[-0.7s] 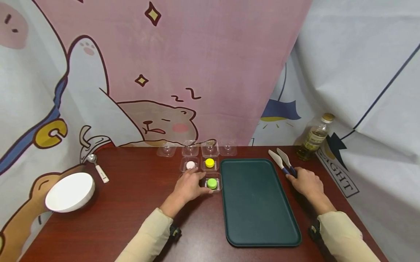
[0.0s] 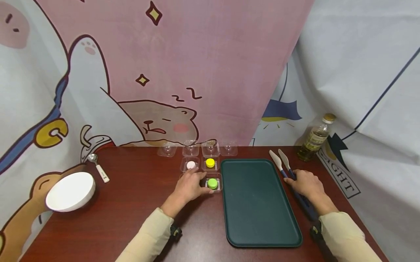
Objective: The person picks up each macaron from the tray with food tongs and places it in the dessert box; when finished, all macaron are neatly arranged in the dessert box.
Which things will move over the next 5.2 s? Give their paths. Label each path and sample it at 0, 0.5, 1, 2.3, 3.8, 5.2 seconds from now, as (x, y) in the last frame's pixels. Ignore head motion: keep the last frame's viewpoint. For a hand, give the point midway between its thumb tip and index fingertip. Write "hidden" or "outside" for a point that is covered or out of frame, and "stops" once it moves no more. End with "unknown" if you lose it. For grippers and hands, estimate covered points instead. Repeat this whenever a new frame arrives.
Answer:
clear plastic dessert box lid: (229, 150) (229, 150) (229, 150) (228, 149) (234, 151) (224, 160)
right hand: (295, 177) (297, 166) (271, 153) (242, 147) (248, 151) (234, 164)

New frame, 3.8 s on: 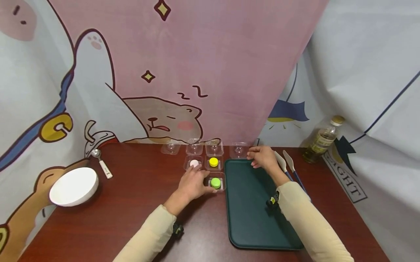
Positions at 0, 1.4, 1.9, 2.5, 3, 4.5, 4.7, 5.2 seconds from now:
clear plastic dessert box lid: (239, 151) (229, 160) (220, 159) (220, 164) (217, 171) (217, 180) stops
left hand: (217, 182) (217, 173) (215, 161) (218, 167) (216, 171) (216, 180) stops
right hand: (253, 152) (239, 164) (234, 162) (233, 163) (230, 171) (226, 180) stops

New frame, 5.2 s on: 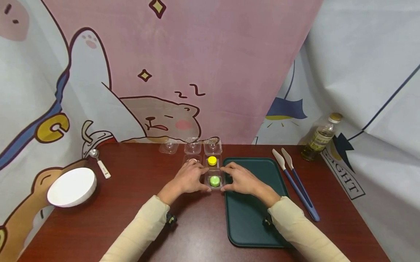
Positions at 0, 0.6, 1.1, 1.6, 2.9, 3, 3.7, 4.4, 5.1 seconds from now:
left hand: (214, 180) (214, 181) (215, 181) (203, 171) (190, 182) stops
right hand: (224, 179) (225, 181) (225, 181) (227, 174) (228, 146) (227, 146) (225, 147) (228, 143) (224, 148)

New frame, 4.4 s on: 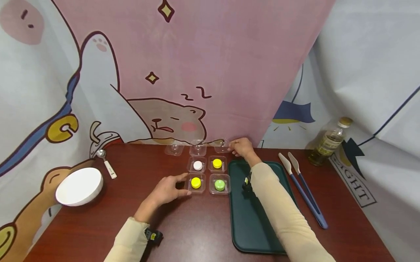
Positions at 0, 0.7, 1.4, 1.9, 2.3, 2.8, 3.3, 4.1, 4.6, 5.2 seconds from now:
clear plastic dessert box lid: (222, 146) (217, 152) (207, 161) (206, 162) (201, 160) (200, 163) (197, 165) (196, 170) (196, 177) (197, 181)
left hand: (194, 183) (195, 183) (195, 182) (194, 180) (193, 163) (196, 161) (196, 162) (194, 168) (194, 176) (194, 181)
right hand: (234, 146) (229, 151) (220, 161) (219, 165) (217, 162) (216, 161) (210, 164) (207, 172) (207, 178) (206, 183)

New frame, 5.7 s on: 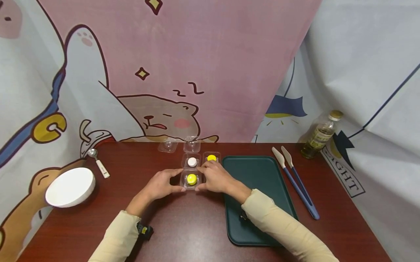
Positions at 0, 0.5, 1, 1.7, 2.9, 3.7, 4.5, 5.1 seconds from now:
clear plastic dessert box lid: (168, 146) (168, 146) (168, 146) (168, 146) (168, 146) (169, 146) (180, 142) (209, 146)
left hand: (189, 179) (189, 180) (190, 180) (177, 167) (162, 147) (164, 149) (176, 146) (204, 148)
right hand: (200, 179) (200, 181) (201, 181) (210, 167) (220, 158) stops

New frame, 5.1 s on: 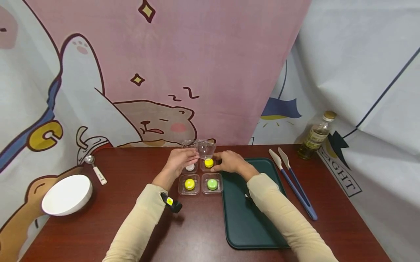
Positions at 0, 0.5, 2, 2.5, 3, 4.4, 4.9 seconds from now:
clear plastic dessert box lid: (205, 149) (208, 145) (209, 144) (209, 146) (209, 149) (209, 161) (209, 162)
left hand: (201, 151) (205, 148) (207, 145) (207, 144) (208, 148) (209, 160) (209, 161)
right hand: (216, 163) (219, 152) (221, 144) (220, 149) (220, 151) (221, 160) (220, 161)

